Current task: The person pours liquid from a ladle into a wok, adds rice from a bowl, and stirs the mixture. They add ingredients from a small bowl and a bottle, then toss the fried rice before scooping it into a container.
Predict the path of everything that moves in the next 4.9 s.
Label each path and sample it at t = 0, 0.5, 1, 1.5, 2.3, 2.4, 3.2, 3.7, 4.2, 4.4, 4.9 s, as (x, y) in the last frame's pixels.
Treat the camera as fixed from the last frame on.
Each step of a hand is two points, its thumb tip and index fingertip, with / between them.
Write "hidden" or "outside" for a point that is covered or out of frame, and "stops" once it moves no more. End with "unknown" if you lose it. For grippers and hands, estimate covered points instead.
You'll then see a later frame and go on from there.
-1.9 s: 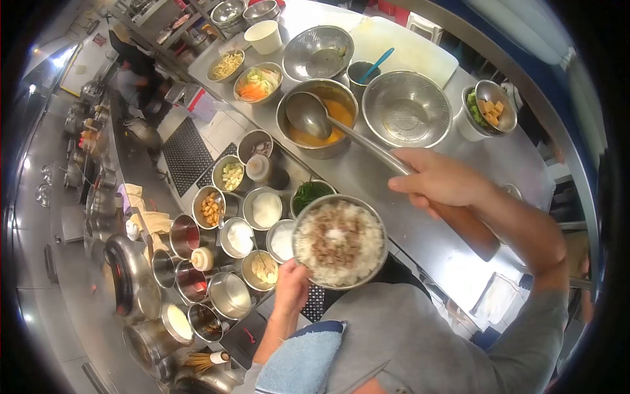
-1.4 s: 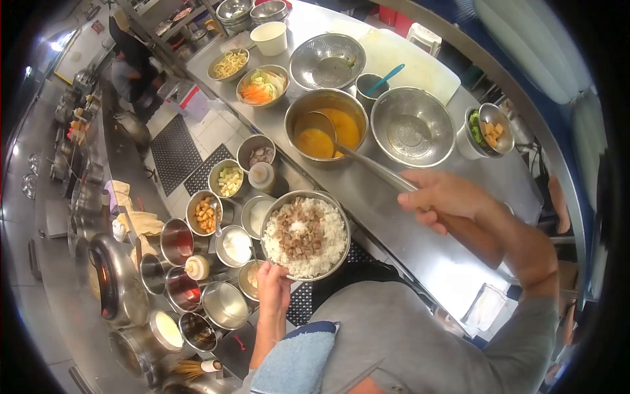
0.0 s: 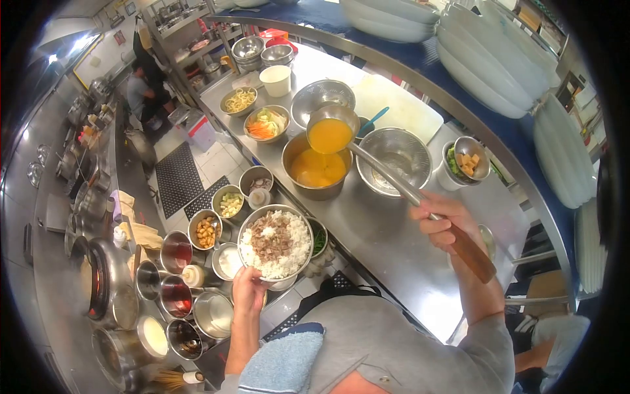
steel ladle with wooden handle: (386, 174) (385, 179) (408, 172) (513, 243) outside hidden outside outside stops
steel rice bowl: (276, 243) (273, 250) (278, 200) (341, 154) (176, 391) outside outside outside stops
left hand: (257, 273)/(257, 264) (255, 279)/(256, 266) (254, 226)/(260, 214) (334, 170)/(336, 158) outside outside outside outside outside outside outside
right hand: (427, 201)/(409, 194) (428, 204)/(407, 199) (451, 180)/(429, 189) (514, 234)/(516, 250) outside outside outside outside (229, 355)/(232, 354) (231, 356)/(234, 354) (235, 357)/(237, 355)

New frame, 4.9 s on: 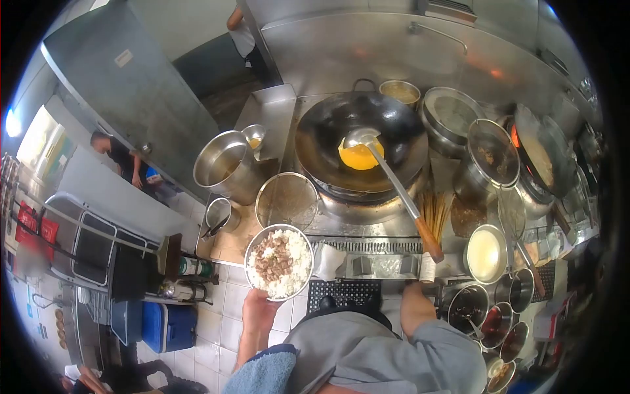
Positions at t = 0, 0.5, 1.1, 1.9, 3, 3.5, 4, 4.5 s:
steel ladle with wooden handle: (396, 183) (397, 191) (377, 193) (397, 201) (394, 205) (373, 189) (384, 209) (394, 198)
left hand: (265, 292)/(272, 275) (263, 288)/(269, 271) (261, 280)/(267, 263) (267, 288)/(270, 268) (262, 279)/(266, 266) (264, 280)/(270, 263) stops
right hand: (400, 283)/(400, 285) (415, 227)/(419, 203) (378, 240)/(382, 218) (404, 238)/(402, 208) (396, 250)/(401, 219) (383, 238)/(385, 208) (395, 256)/(394, 228) (394, 244)/(398, 214)

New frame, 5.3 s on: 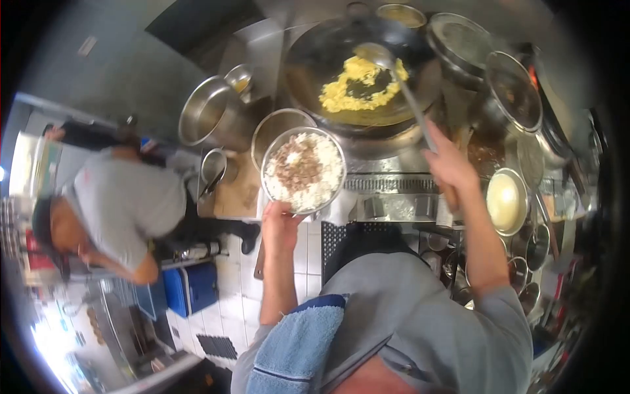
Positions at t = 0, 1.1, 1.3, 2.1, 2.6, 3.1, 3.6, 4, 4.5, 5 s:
steel ladle with wooden handle: (413, 106) (432, 89) (414, 127) (402, 124) (400, 131) (412, 76) (440, 109) (418, 76) (392, 85) (397, 85)
steel rice bowl: (304, 170) outside (264, 12) (227, 311) (107, 310) hidden hidden hidden hidden hidden
folded white cloth: (340, 208) (340, 208) (340, 208) (340, 208) (340, 208) (340, 208) (340, 208) (347, 193) (331, 186) (346, 129)
left hand: (286, 204)/(289, 189) (262, 2)/(261, 2) (238, 29)/(237, 31) (235, 320)/(236, 315) (137, 309)/(138, 305) (215, 196)/(214, 190) (341, 65)/(341, 59) (359, 201)/(343, 195) (311, 178)/(335, 173) (331, 108)/(353, 118)
right hand: (429, 152)/(429, 122) (451, 192)/(464, 154) (443, 178)/(441, 147) (412, 156)/(408, 129) (396, 152)/(399, 127) (449, 158)/(451, 116) (462, 146)/(459, 118) (445, 131)/(442, 102) (414, 127)/(413, 99) (419, 128)/(418, 103)

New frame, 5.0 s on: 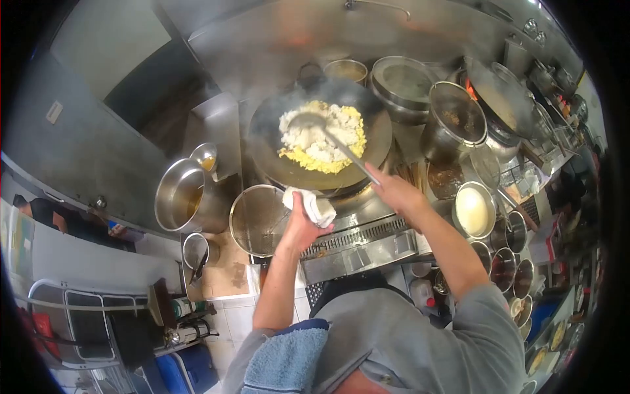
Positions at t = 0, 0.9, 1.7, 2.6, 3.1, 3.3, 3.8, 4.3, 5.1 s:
steel ladle with wooden handle: (351, 156) (382, 187) (360, 169) (346, 94) (325, 110) (331, 55) (338, 92) (321, 101) (321, 56)
black wok: (321, 134) (329, 158) (324, 138) (315, 160) (324, 152) (325, 151) (322, 137) (319, 146) (321, 164)
folded white cloth: (312, 206) (334, 226) (319, 195) (325, 242) (329, 219) (321, 217) (318, 194) (324, 206) (332, 244)
left hand: (297, 193)/(317, 196) (333, 220)/(336, 216) (319, 188)/(323, 188) (328, 229)/(328, 224) (332, 214)/(335, 210) (322, 212)/(324, 207) (319, 187)/(321, 188) (326, 200)/(329, 196) (331, 232)/(328, 224)
right hand: (379, 191)/(373, 167) (409, 238)/(405, 235) (410, 180)/(388, 171) (341, 29)/(351, 40) (322, 46)/(326, 59) outside (333, 52)/(347, 60) (319, 44)/(325, 54) outside

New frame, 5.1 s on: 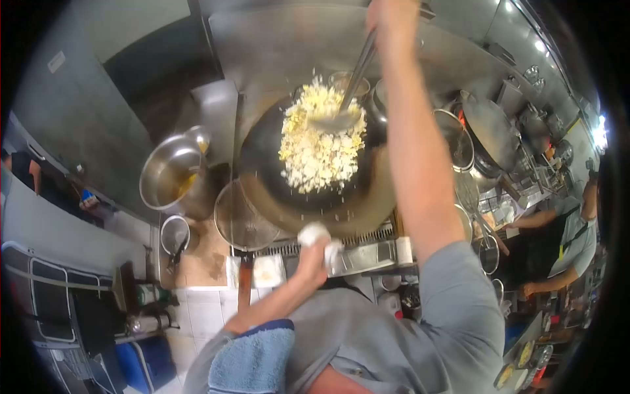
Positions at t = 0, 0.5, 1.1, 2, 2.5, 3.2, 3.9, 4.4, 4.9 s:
steel ladle with wooden handle: (362, 64) (366, 117) (329, 114) (355, 99) (370, 97) (332, 108) (353, 95) (371, 106) (362, 91)
black wok: (317, 165) (314, 137) (309, 140) (321, 134) (332, 157) (316, 134) (321, 134) (325, 132) (326, 132)
folded white cloth: (321, 243) (309, 191) (309, 191) (314, 191) (340, 238) (308, 189) (312, 192) stops
left hand: (325, 231)/(322, 223) (315, 183)/(316, 185) (315, 185)/(318, 189) (321, 185)/(321, 187) (344, 232)/(340, 226) (312, 184)/(314, 185) (314, 185)/(318, 189) (316, 185)/(320, 190) (322, 182)/(325, 186)
right hand: outside/(378, 6) (373, 67)/(383, 79) (334, 68)/(345, 79) (359, 46)/(368, 54) (373, 42)/(376, 51) (338, 62)/(341, 75) (346, 38)/(357, 48) (378, 81)/(386, 97) (364, 52)/(375, 65)

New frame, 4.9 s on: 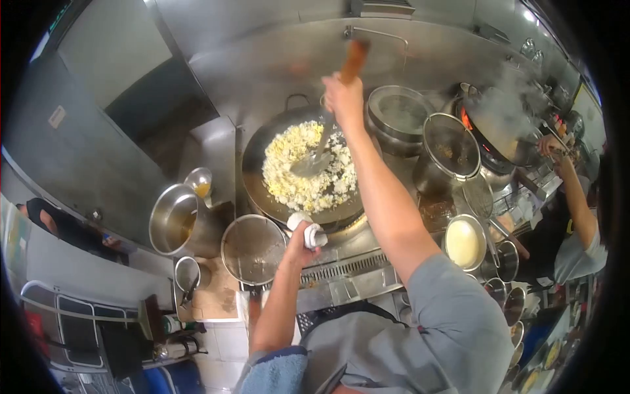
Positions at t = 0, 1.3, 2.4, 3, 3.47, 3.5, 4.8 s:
steel ladle with wooden handle: (330, 123) (334, 125) (324, 160) (334, 144) (304, 125) (304, 127) (327, 135)
black wok: (310, 165) (320, 168) (311, 183) (305, 170) (301, 169) (301, 169) (304, 192)
folded white cloth: (307, 229) (307, 227) (317, 247) (305, 226) (305, 228) (305, 229) (323, 255)
left hand: (312, 218)/(317, 221) (309, 219)/(316, 219) (320, 245)/(322, 241) (306, 218)/(311, 221) (308, 222)/(315, 225) (308, 222)/(315, 226) (324, 250)/(323, 245)
right hand: (325, 78)/(339, 91) (320, 96)/(320, 97) (323, 107)/(326, 120) (317, 82)/(331, 94) (299, 68)/(310, 74) (294, 66)/(306, 72) (324, 79)/(335, 91)

